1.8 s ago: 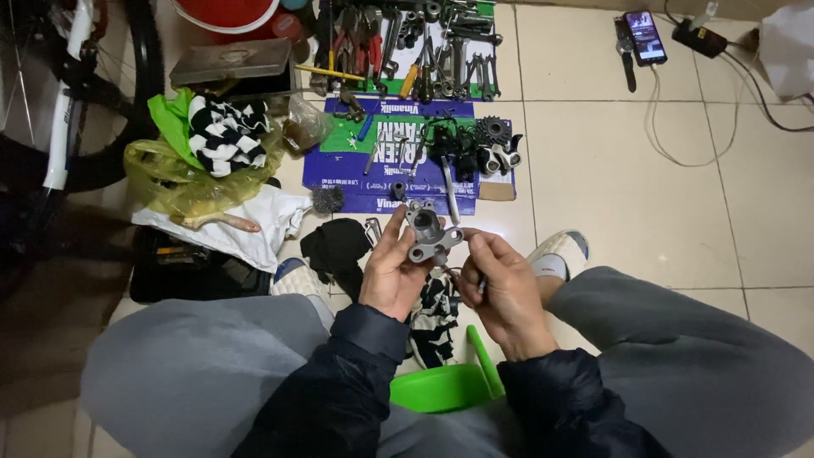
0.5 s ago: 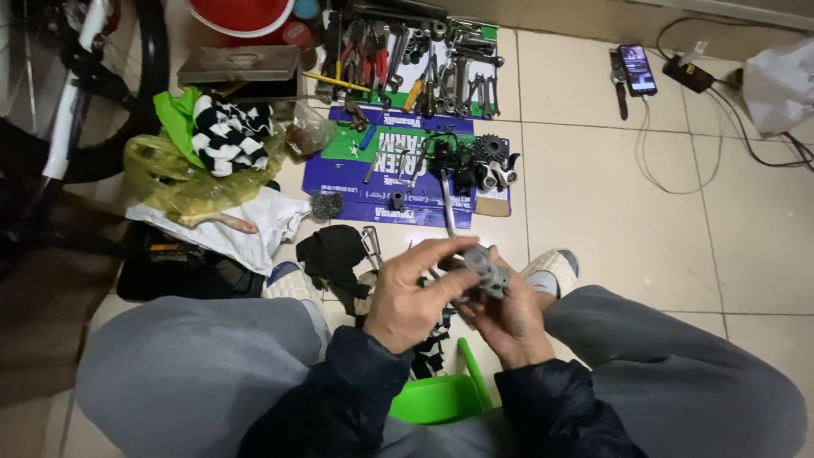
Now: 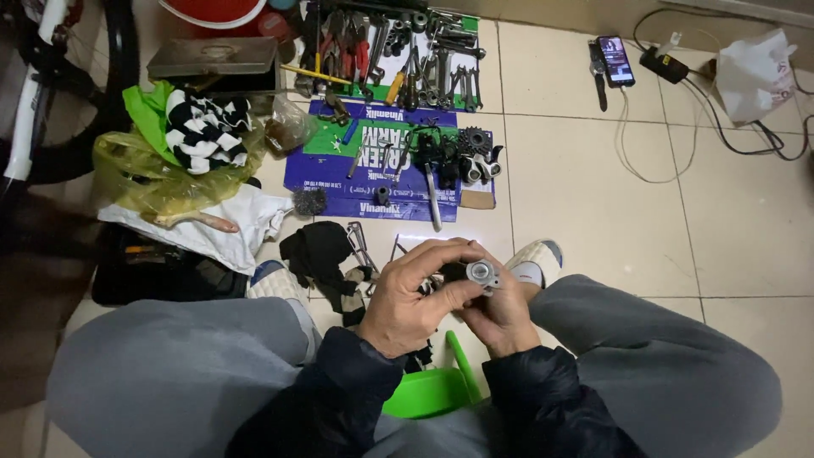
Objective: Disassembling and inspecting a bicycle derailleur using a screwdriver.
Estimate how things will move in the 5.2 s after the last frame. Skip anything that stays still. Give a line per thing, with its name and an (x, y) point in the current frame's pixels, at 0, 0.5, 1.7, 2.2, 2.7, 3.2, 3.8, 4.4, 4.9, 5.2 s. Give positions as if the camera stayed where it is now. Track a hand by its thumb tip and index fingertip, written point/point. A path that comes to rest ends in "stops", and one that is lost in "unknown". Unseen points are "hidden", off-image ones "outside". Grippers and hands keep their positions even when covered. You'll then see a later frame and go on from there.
gray cast metal housing: (477, 276) (468, 264) (460, 265) (418, 260) (314, 214) (337, 218) (334, 237) (328, 219) stops
left hand: (483, 284)/(479, 253) (451, 259)/(446, 242) (421, 249)/(421, 237) (425, 285)/(406, 268) (310, 211)/(334, 226) (351, 240)/(349, 227) (334, 242)/(346, 247) (318, 228)/(338, 221) (309, 235)/(331, 234) (311, 226)/(332, 235)
right hand: (471, 232)/(460, 253) (480, 238)/(470, 251) (497, 250)/(496, 256) (465, 210)/(457, 237) (443, 235)/(436, 230) (414, 219)/(417, 217) (408, 218)/(409, 216) (378, 291)/(390, 287) (385, 278)/(392, 281) (375, 277)/(382, 279)

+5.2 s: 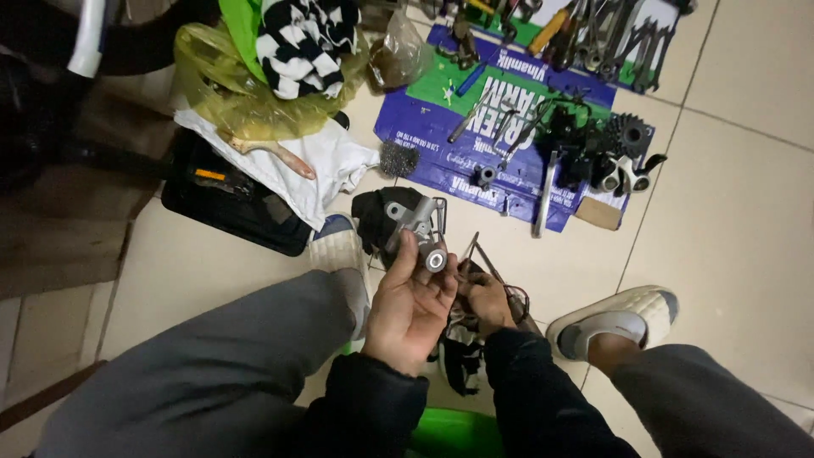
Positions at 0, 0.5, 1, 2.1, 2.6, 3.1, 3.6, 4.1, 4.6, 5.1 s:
gray cast metal housing: (421, 229) (423, 229) (426, 235) (430, 243) (443, 251) (451, 266) (492, 275) (473, 251) (461, 254) (477, 260)
screwdriver with amber handle: (467, 260) (512, 266) (501, 327) (515, 336) (526, 340) (525, 345) (516, 343) (532, 334) (534, 346) (542, 345)
left hand: (405, 235)/(426, 247) (423, 228)/(436, 233) (410, 243)/(434, 233) (443, 278)/(444, 235) (464, 287)/(453, 247) (484, 305)/(458, 272) (478, 327)/(512, 273) (460, 269)/(506, 271) (477, 301)/(498, 287) (504, 334)/(521, 292)
right hand: (451, 283)/(455, 280) (508, 299)/(510, 278) (508, 394)/(508, 356) (519, 393)/(518, 361) (532, 395)/(529, 364) (527, 399)/(525, 357) (533, 397)/(507, 365) (545, 391)/(529, 352) (538, 404)/(537, 371) (545, 404)/(545, 371)

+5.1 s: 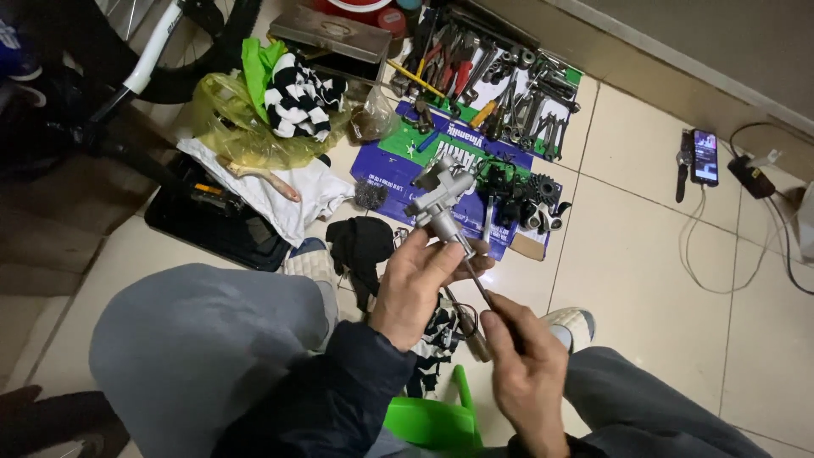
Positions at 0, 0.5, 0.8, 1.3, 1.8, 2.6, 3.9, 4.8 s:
gray cast metal housing: (441, 204) (453, 219) (456, 240) (449, 244) (454, 244) (481, 265) (489, 285) (417, 266)
screwdriver with amber handle: (486, 298) (523, 285) (519, 289) (508, 293) (516, 299) (525, 303) (511, 316) (505, 332)
left hand: (459, 247)/(469, 230) (444, 248)/(434, 225) (446, 261)/(440, 236) (442, 264)/(438, 239) (447, 264)/(439, 235) (467, 283)/(466, 259) (492, 286)/(485, 261) (400, 233)/(413, 230)
right hand: (488, 321)/(487, 298) (527, 306)/(517, 286) (519, 311)/(511, 292) (513, 312)/(501, 294) (524, 328)/(523, 301) (530, 320)/(525, 303) (517, 327)/(510, 309) (496, 339)/(503, 324)

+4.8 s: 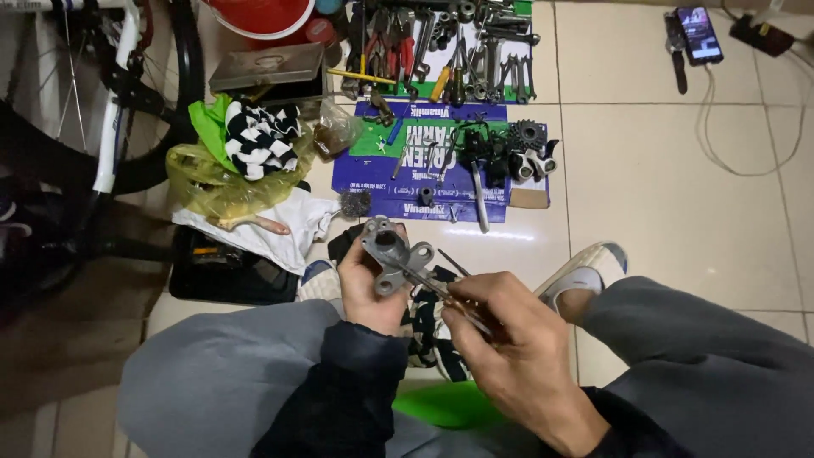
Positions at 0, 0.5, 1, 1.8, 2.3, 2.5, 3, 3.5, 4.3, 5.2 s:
gray cast metal housing: (396, 258) (410, 260) (414, 265) (414, 264) (415, 264) (415, 264) (418, 265) (418, 265) (416, 262) (420, 247)
screwdriver with amber handle: (455, 303) (447, 273) (441, 266) (442, 267) (448, 271) (448, 271) (447, 273) (451, 273) (472, 286) (502, 253)
left hand: (368, 233)/(380, 226) (379, 236)/(386, 237) (389, 236)/(401, 238) (389, 241)/(402, 243) (385, 239)/(387, 241) (385, 239)/(388, 240) (390, 239)/(401, 243) (391, 239)/(398, 245) (391, 237)/(394, 225) (430, 250)/(418, 230)
right hand: (449, 312)/(451, 295) (454, 285)/(454, 275) (452, 276)/(447, 268) (453, 279)/(449, 279) (454, 283)/(454, 276) (454, 286)/(458, 277) (458, 287)/(453, 282) (456, 288)/(457, 281) (455, 287)/(458, 272) (524, 269)/(523, 248)

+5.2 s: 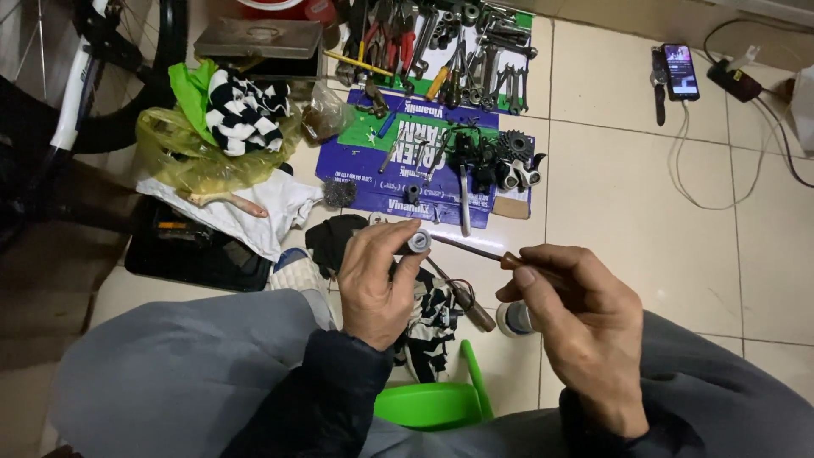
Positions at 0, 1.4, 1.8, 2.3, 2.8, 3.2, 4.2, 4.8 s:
gray cast metal housing: (413, 244) (418, 249) (422, 251) (425, 256) stops
screwdriver with amber handle: (499, 258) (475, 268) (479, 271) (482, 273) (482, 274) (483, 275) (530, 244) (499, 263)
left hand: (422, 248)/(414, 226) (427, 261)/(437, 240) (429, 265)/(440, 244) (431, 268)/(444, 248) (439, 272)/(447, 253) (439, 275)/(450, 256) (433, 265)/(437, 236) (439, 271)/(447, 245)
right hand: (520, 276)/(520, 255) (499, 284)/(495, 271) (512, 286)/(495, 281) (512, 286)/(496, 281) (526, 286)/(498, 286) (507, 286)/(500, 284) (553, 253)/(556, 237) (517, 276)/(518, 258)

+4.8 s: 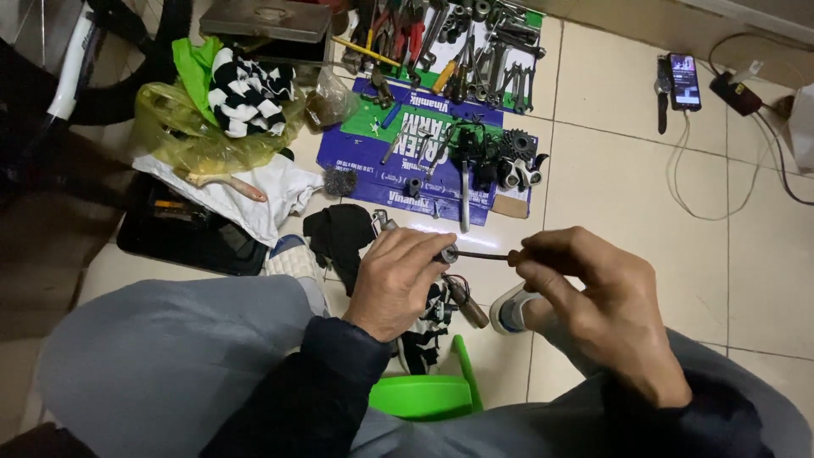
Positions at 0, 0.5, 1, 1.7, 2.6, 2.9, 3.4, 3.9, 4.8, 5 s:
gray cast metal housing: (430, 249) (430, 249) (433, 254) (444, 269) (447, 276) (448, 284) stops
screwdriver with amber handle: (504, 257) (514, 252) (501, 264) (472, 266) (472, 278) (474, 284) (479, 283) (476, 286) (486, 284) (485, 284)
left hand: (440, 263)/(451, 238) (439, 261)/(448, 236) (445, 266)/(457, 245) (448, 279)/(454, 252) (451, 277)/(456, 267) (453, 288)/(457, 278) (454, 288)/(459, 276) (454, 291)/(460, 280) (458, 297)/(467, 268) (464, 289)/(477, 268)
right hand: (522, 271)/(523, 253) (534, 260)/(539, 245) (513, 272)/(517, 257) (509, 281)/(472, 265) (488, 285)/(464, 273) (494, 287)/(471, 286) (494, 293)/(470, 290) (493, 291)/(477, 290) (495, 285)/(473, 296) (497, 284)/(473, 293)

